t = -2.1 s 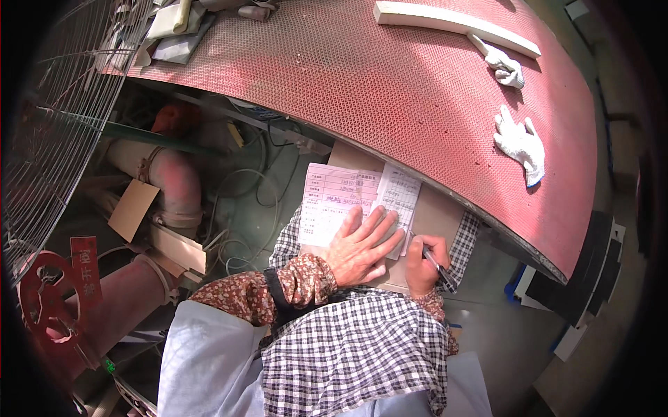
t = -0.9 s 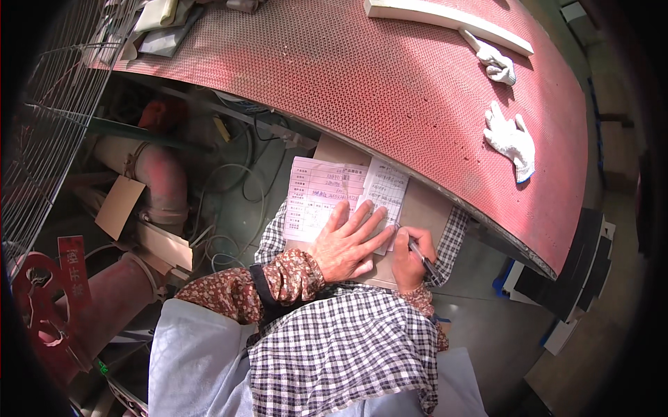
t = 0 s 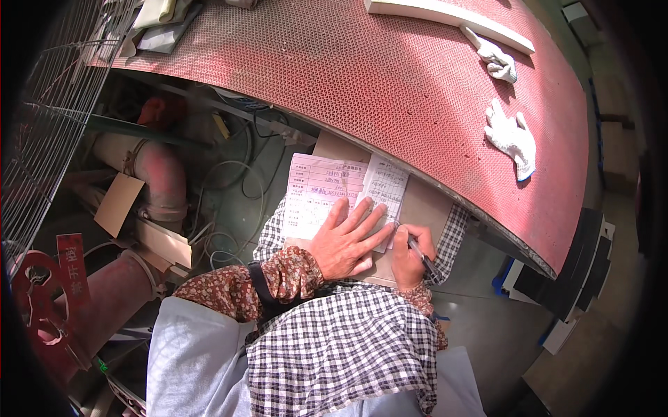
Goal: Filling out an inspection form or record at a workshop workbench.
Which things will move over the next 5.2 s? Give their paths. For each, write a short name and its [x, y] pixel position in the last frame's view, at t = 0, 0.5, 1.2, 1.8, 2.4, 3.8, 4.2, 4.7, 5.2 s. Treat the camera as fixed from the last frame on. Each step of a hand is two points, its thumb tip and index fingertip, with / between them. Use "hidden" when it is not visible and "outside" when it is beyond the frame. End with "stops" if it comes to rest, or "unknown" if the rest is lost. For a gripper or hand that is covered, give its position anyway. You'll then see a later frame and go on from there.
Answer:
black pen: [423, 255] [423, 256] [422, 255] [422, 255] [424, 252] [420, 252] [403, 250] [400, 242] [402, 241]
right hand: [400, 229]/[404, 230] [401, 230]/[405, 231] [400, 229]/[404, 229] [401, 229]/[405, 230] [406, 225]/[409, 225] [402, 224]/[408, 222] [381, 230]/[388, 226] [378, 224]/[384, 219] [380, 225]/[385, 219]

